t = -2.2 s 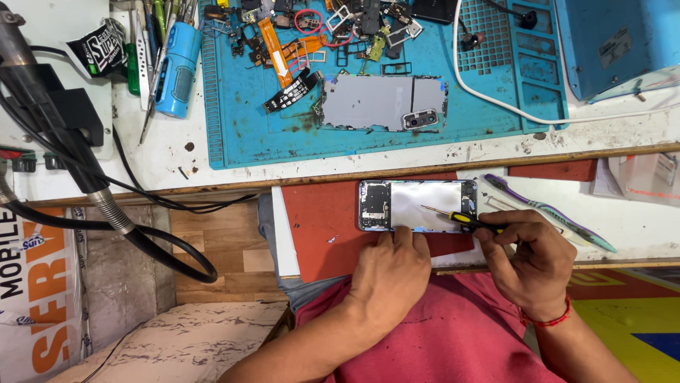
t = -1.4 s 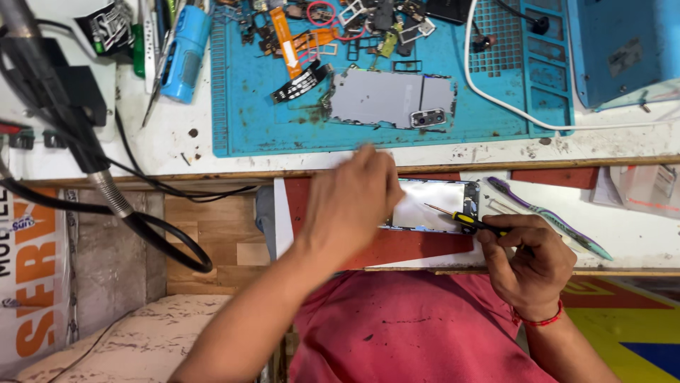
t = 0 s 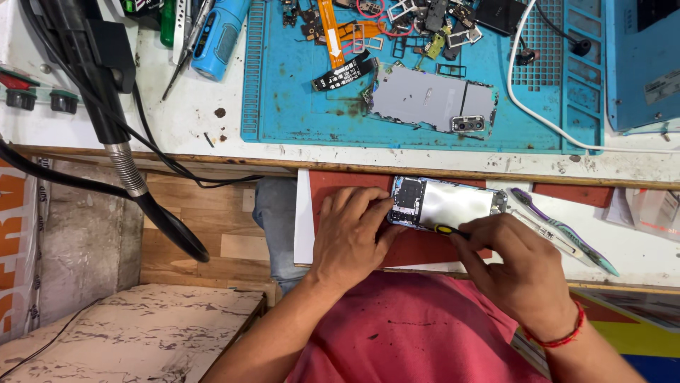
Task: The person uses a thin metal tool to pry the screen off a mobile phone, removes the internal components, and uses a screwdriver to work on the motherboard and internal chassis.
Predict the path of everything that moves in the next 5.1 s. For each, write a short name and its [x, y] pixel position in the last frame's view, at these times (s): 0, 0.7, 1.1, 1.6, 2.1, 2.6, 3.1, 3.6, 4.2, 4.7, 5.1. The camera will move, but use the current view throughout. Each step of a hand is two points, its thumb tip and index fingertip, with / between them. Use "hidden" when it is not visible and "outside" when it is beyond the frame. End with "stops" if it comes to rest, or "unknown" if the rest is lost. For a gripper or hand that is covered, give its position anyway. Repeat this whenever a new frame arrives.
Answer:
yellow and black screwdriver: [448, 230] hidden hidden hidden hidden [459, 218] [494, 223] [491, 224] [491, 228] [490, 234] [465, 234]
opened phone chassis: [447, 207] [430, 202] [428, 199] [425, 201] [425, 201] [446, 206] [445, 204] [442, 205] [438, 205] [442, 203] [450, 205]
left hand: [401, 228]/[391, 201] [400, 229]/[391, 200] [399, 229]/[391, 201] [400, 228]/[392, 199] [400, 229]/[392, 198] [401, 228]/[400, 214] [408, 219]/[403, 220] [413, 222]/[406, 218] [409, 227]/[401, 224] [405, 221]/[401, 217] [401, 229]/[391, 209]
right hand: [456, 240]/[471, 240] [452, 239]/[424, 221] [449, 229]/[440, 209] [450, 224]/[428, 206] [455, 230]/[430, 214] [470, 225]/[475, 216] [512, 233]/[526, 230] [509, 234]/[525, 233] [507, 237]/[524, 237] [501, 241]/[519, 241] [474, 240]/[494, 241]

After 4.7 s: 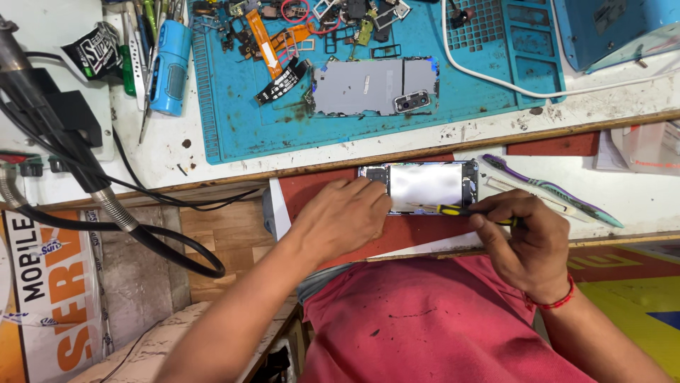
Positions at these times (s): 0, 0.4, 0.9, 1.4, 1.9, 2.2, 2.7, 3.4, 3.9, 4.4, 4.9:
yellow and black screwdriver: [463, 213] [435, 217] [428, 216] [422, 217] [420, 218] [414, 220] [402, 216] [385, 212] [475, 202] [465, 205] [464, 207]
opened phone chassis: [418, 188] [419, 189] [415, 190] [412, 190] [414, 189] [414, 191] [393, 189] [389, 193] [417, 192] stops
left hand: [379, 214]/[373, 211] [372, 223]/[357, 207] [373, 222]/[361, 208] [368, 221]/[360, 215] [369, 221]/[361, 214] [369, 221]/[362, 215] [362, 222]/[358, 215] [361, 223]/[357, 216] [372, 214]/[374, 213] [379, 217]/[374, 218] [383, 219]/[379, 217]
right hand: [477, 217]/[493, 215] [446, 222]/[463, 220] [440, 223]/[452, 221] [437, 226]/[446, 223] [434, 226]/[444, 225] [426, 230]/[434, 226] [419, 219]/[390, 203] [410, 221]/[390, 205] [490, 210]/[499, 203] [478, 215]/[488, 209] [476, 216]/[492, 212]

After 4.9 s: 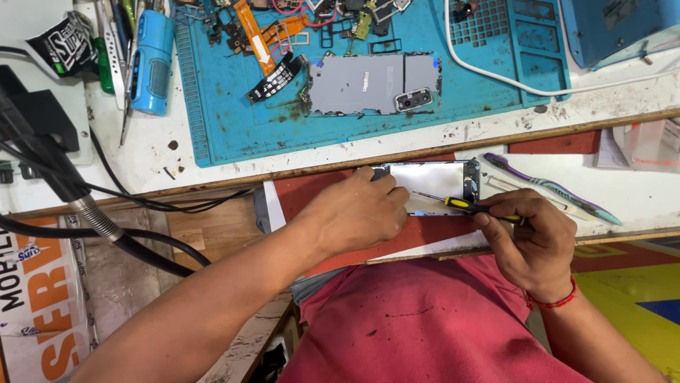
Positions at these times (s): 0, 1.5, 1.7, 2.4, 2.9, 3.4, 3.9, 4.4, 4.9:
yellow and black screwdriver: [469, 206] [466, 208] [466, 206] [448, 214] [403, 207] [396, 210] [387, 206] [377, 201] [368, 196]
opened phone chassis: [421, 188] [422, 189] [422, 189] [422, 189] [425, 193] [424, 193] [388, 198] [382, 199] [390, 194]
left hand: [385, 219]/[380, 217] [394, 199]/[385, 197] [382, 142]/[372, 140] [355, 208]/[345, 195] [362, 225]/[356, 208] stops
right hand: [482, 216]/[498, 212] [481, 216]/[496, 213] [480, 215]/[496, 212] [457, 220]/[469, 208] [413, 213]/[423, 207] [408, 217]/[414, 213] [377, 213]/[358, 204] [380, 214]/[359, 201] [377, 208]/[381, 189]

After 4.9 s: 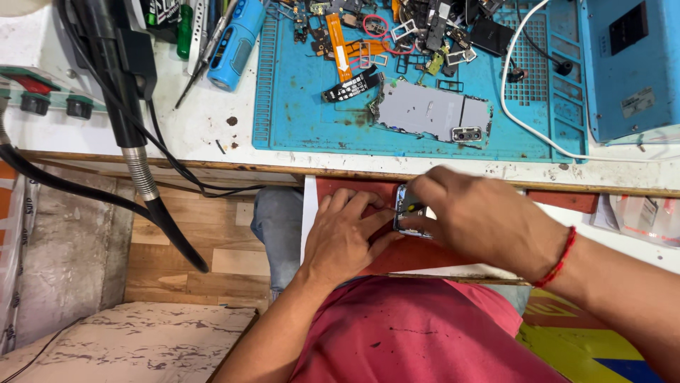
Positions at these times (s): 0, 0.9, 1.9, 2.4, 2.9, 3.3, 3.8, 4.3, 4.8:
yellow and black screwdriver: [414, 206] hidden [419, 203] [480, 219] [486, 230] [487, 229] [493, 228] [452, 204] [438, 200]
opened phone chassis: [418, 213] [417, 217] [427, 215] [448, 216] [445, 215] [445, 215] [447, 215] [444, 214] [449, 213]
left hand: [400, 236]/[392, 216] [400, 235]/[394, 213] [397, 228]/[394, 212] [389, 215]/[388, 215] [396, 211]/[389, 211] [398, 206]/[392, 202] [409, 137]/[409, 131] [421, 233]/[398, 194] [418, 238]/[398, 207]
right hand: [422, 218]/[427, 203] [417, 219]/[409, 195] [430, 216]/[428, 200] [492, 229]/[503, 224] [497, 243]/[511, 242] [495, 240]/[511, 240] [501, 238]/[515, 239] [456, 214]/[472, 212] [444, 208]/[459, 206]

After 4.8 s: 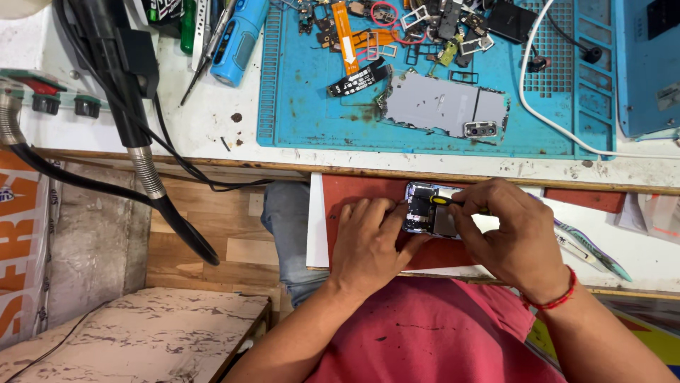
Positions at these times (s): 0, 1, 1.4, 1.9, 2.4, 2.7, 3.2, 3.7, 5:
yellow and black screwdriver: [447, 201] hidden hidden hidden hidden hidden hidden hidden [423, 213]
opened phone chassis: [459, 213] [460, 222] [454, 229] [451, 224] [439, 214] [428, 203] [437, 214] [455, 223] [443, 231]
left hand: [426, 239]/[406, 206] [425, 240]/[405, 208] [409, 215]/[410, 178] [421, 194]/[425, 178] [428, 196]/[425, 179] [432, 195]/[424, 178] [423, 194]/[423, 178] [410, 216]/[396, 202] [392, 231]/[386, 219]
right hand: [454, 209]/[469, 208] [429, 200]/[416, 187] [411, 206]/[401, 167] [408, 211]/[394, 137] [402, 222]/[398, 126] [400, 225]/[400, 124] [401, 227]/[405, 136] [423, 196]/[420, 183] [444, 228]/[444, 215]

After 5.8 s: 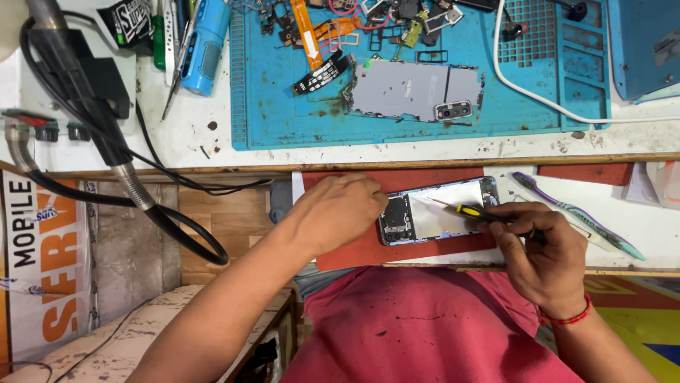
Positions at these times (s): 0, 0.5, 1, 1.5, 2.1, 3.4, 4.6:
yellow and black screwdriver: [479, 214] [478, 215] [477, 218] [477, 221] [476, 222] [471, 220] [407, 204]
left hand: [367, 210]/[369, 210] [374, 215]/[371, 214] [374, 218]/[369, 216] [373, 217]/[366, 215] [375, 212]/[367, 204] [379, 209]/[372, 203] [394, 251]/[370, 203]
right hand: [502, 229]/[517, 227] [498, 228]/[513, 227] [491, 230]/[513, 231] [492, 232]/[514, 232] [490, 235]/[514, 235] [484, 232]/[508, 234] [413, 215]/[424, 209]

